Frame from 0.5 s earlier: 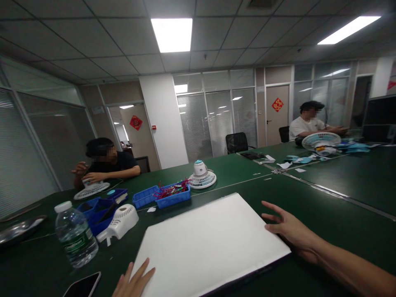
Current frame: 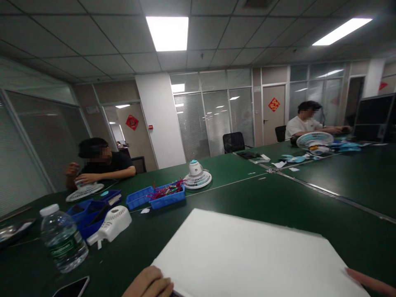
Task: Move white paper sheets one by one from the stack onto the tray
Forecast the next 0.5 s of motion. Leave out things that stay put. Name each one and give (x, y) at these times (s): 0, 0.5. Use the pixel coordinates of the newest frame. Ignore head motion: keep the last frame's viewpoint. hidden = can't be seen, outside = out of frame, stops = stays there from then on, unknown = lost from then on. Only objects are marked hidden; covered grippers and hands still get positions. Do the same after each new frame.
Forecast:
black flat tray: (260, 264) (279, 252)
stack of white paper sheets: (255, 242) (332, 233)

